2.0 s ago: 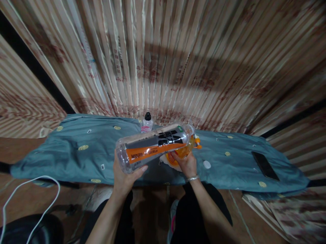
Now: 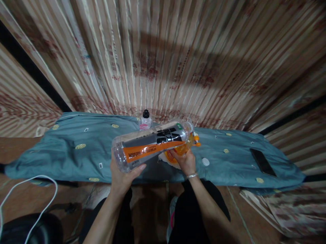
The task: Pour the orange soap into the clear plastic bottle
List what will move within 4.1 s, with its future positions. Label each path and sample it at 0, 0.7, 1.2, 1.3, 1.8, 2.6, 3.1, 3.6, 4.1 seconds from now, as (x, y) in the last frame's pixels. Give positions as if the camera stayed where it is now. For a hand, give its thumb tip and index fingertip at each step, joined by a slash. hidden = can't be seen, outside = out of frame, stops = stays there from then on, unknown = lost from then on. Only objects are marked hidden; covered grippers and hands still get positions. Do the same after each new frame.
left hand: (144, 162)/(127, 143) (143, 161)/(126, 142) (143, 161)/(126, 142) (143, 162)/(125, 142) (143, 161)/(126, 142) (144, 162)/(126, 143) (143, 161)/(126, 142) (143, 161)/(127, 151) (143, 160)/(127, 148)

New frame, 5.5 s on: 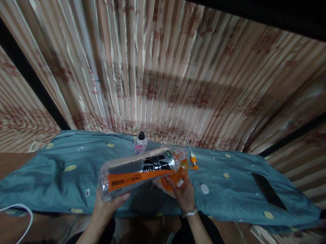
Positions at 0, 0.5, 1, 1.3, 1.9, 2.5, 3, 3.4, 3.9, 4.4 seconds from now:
large clear plastic bottle with orange and black label: (141, 171) (142, 174) (142, 176) (142, 177) stops

